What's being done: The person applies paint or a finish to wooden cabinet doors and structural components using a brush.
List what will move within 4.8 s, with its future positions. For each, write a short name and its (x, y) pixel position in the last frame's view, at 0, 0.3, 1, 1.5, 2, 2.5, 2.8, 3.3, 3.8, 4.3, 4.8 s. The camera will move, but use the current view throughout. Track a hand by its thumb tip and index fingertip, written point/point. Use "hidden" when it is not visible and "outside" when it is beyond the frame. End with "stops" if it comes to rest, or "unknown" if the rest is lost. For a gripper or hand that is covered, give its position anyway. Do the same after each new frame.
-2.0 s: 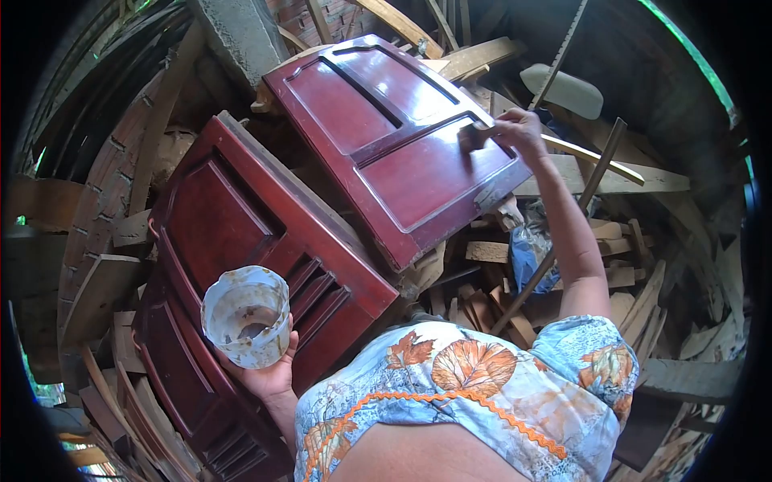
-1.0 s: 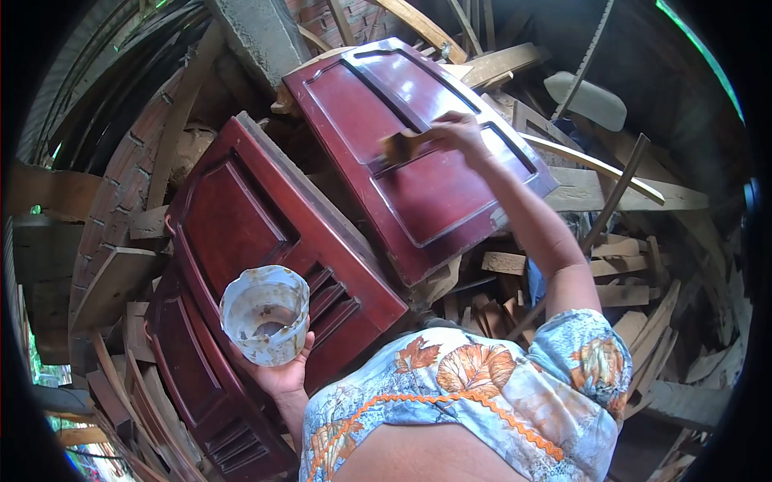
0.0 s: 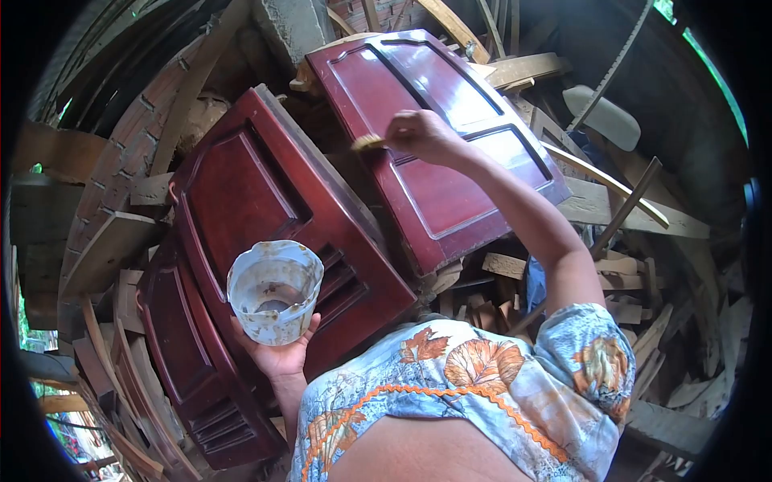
wooden-handled paintbrush: (374, 143) (450, 254) (547, 157) (455, 177) (531, 124) (402, 154) (516, 100) (561, 157) (490, 69) (482, 82) (471, 76)
stained white plastic container: (275, 292) (276, 292) (273, 293) (277, 288) (279, 286) (283, 279) stops
left hand: (233, 319)/(264, 288) (233, 316)/(265, 287) (234, 316)/(266, 286) (234, 312)/(269, 283) (235, 310)/(271, 281) (235, 305)/(276, 274) (234, 302)/(276, 275) (234, 300)/(272, 272) stops
right hand: (389, 141)/(391, 139) (468, 223)/(462, 219) (552, 145)/(554, 144) (478, 152)/(480, 154) (540, 107)/(543, 108) (417, 128)/(420, 130) (522, 82)/(524, 84) (568, 126)/(562, 124) (498, 51)/(497, 45) (491, 66)/(489, 62) (475, 45)/(475, 44)

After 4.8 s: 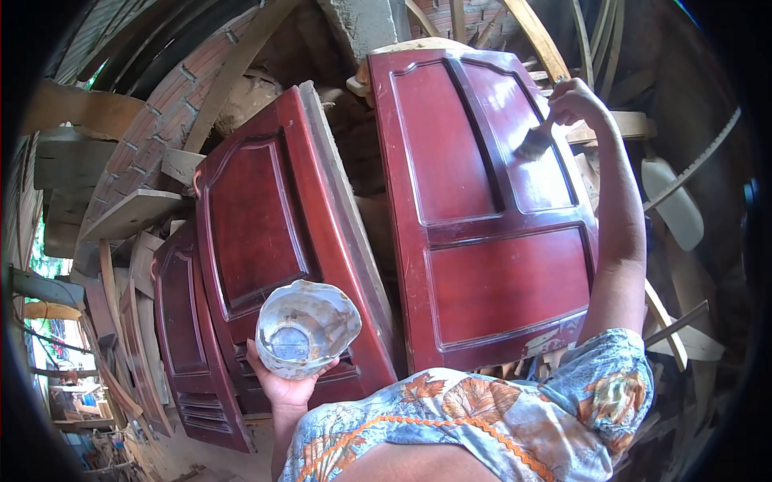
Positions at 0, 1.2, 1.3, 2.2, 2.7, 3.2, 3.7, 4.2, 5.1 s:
wooden-handled paintbrush: (540, 136) (550, 183) (547, 178) (430, 73) (442, 190) (449, 79) (475, 173) (456, 90) (386, 51)
right hand: (553, 103)/(553, 101) (564, 155)/(560, 154) (567, 145)/(560, 143) (436, 73)/(438, 67) (470, 155)/(462, 154) (460, 73)/(461, 69) (500, 152)/(496, 151) (475, 75)/(474, 75) (408, 46)/(405, 41)

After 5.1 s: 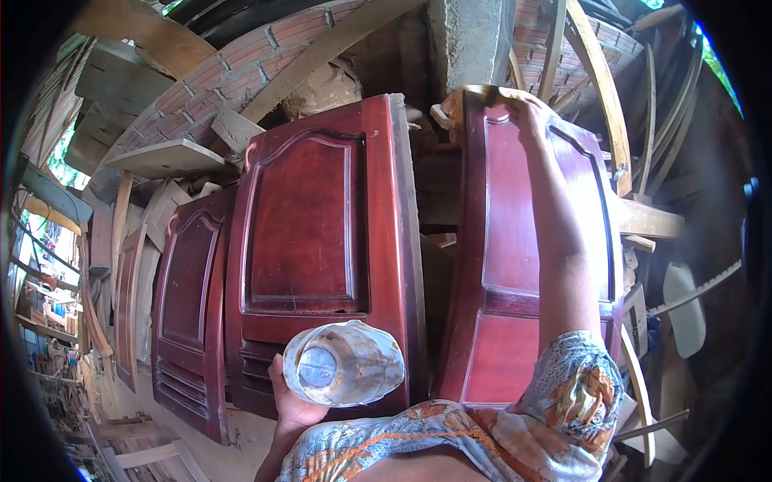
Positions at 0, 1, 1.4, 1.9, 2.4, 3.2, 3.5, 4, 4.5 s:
wooden-handled paintbrush: (490, 94) (486, 140) (493, 327) (615, 279) (560, 308) (585, 377) (544, 401) (514, 345) (311, 251)
stained white plastic container: (341, 364) (341, 358) (343, 360) (320, 366) (318, 363) (299, 381) (266, 382) (202, 410) (175, 443)
left hand: (270, 356)/(318, 339) (269, 357)/(319, 335) (274, 358)/(327, 340) (255, 370)/(307, 348) (253, 370)/(303, 345) (236, 380)/(287, 363) (208, 376)/(251, 358) (162, 410)/(188, 388) (163, 462)/(163, 437)
right hand: (513, 97)/(511, 90) (505, 155)/(502, 147) (518, 344)/(512, 327) (639, 263)/(634, 268) (572, 309)/(571, 310) (596, 379)/(600, 378) (563, 395)/(566, 378) (569, 364)/(568, 373) (340, 247)/(337, 229)

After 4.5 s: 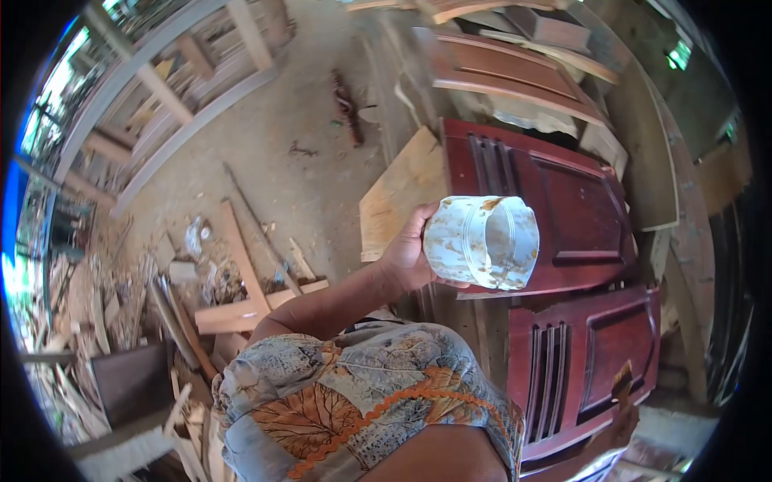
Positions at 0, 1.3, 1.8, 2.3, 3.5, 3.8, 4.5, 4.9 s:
wooden-handled paintbrush: (622, 384) (323, 68) (242, 43) (292, 43) hidden hidden hidden hidden
stained white plastic container: (481, 242) (215, 199) (187, 185) (194, 79) (238, 10) (255, 7) (278, 69) (295, 61)
left hand: (433, 202)/(473, 212) (174, 212)/(211, 193) (156, 211)/(181, 191) (187, 77)/(196, 86) (229, 9)/(242, 9) (248, 5)/(261, 7) (278, 63)/(285, 72) (290, 56)/(300, 67)
right hand: (626, 412)/(630, 404) (345, 74)/(348, 63) (251, 38)/(250, 34) (293, 39)/(300, 40) (307, 70)/(313, 74) (330, 61)/(334, 65) (345, 90)/(345, 92) (351, 101)/(354, 102)

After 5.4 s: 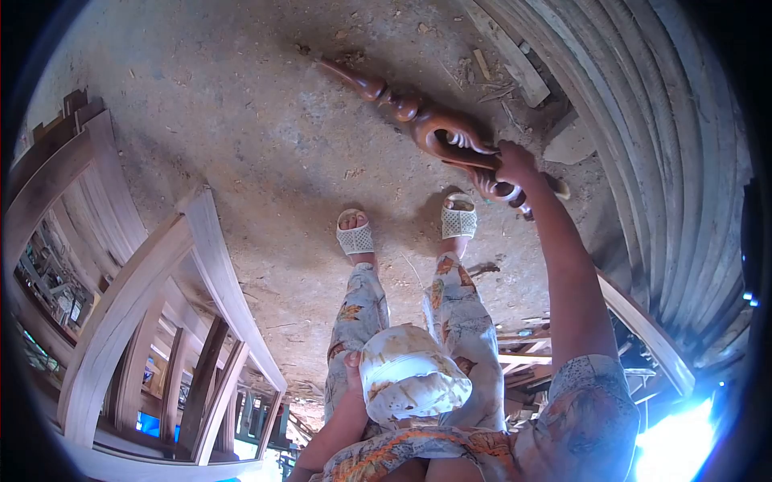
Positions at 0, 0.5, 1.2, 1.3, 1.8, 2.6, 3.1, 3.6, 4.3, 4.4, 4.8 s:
wooden-handled paintbrush: (555, 186) (531, 219) outside outside hidden hidden hidden hidden hidden hidden hidden
stained white plastic container: (411, 374) (417, 374) outside outside outside hidden hidden hidden hidden hidden hidden
carved brown wooden spindle: (461, 145) (449, 156) (455, 427) outside hidden hidden hidden hidden hidden hidden hidden
left hand: (345, 342)/(405, 327) (351, 342)/(400, 332) (239, 461)/(272, 480) outside unknown
right hand: (501, 173)/(501, 151) (473, 202)/(486, 179) outside/(520, 456) outside unknown

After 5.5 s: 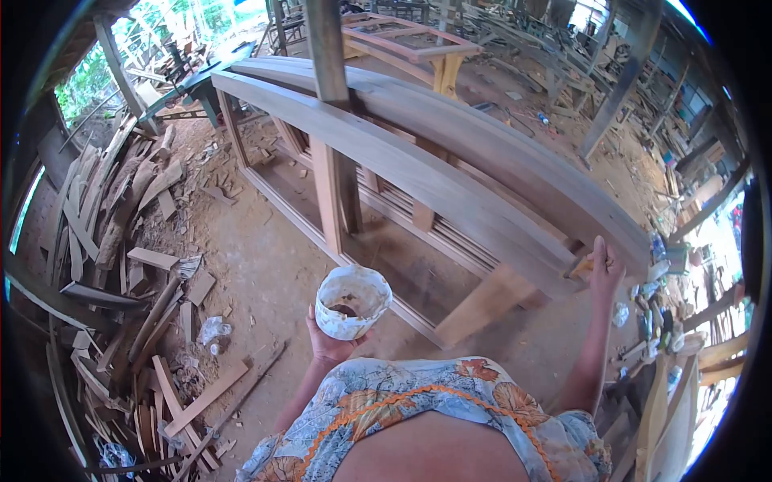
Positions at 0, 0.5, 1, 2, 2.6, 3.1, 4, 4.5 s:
wooden-handled paintbrush: (581, 265) (502, 215) (361, 109) (588, 281) (522, 180) (337, 92) (571, 286) (413, 175)
stained white plastic container: (352, 302) (298, 234) (276, 187) (328, 159) (314, 160) (282, 163) (327, 168) (297, 169)
left hand: (307, 303)/(347, 294) (260, 237)/(293, 229) (252, 187)/(279, 184) (308, 148)/(333, 161) (295, 149)/(319, 160) (261, 155)/(285, 160) (307, 154)/(332, 170) (278, 155)/(302, 168)
right hand: (600, 239)/(594, 256) (497, 168)/(512, 193) (348, 106)/(367, 114) (600, 279)/(600, 284) (519, 176)/(527, 185) (331, 91)/(337, 95) (569, 301)/(571, 302) (374, 186)/(378, 183)

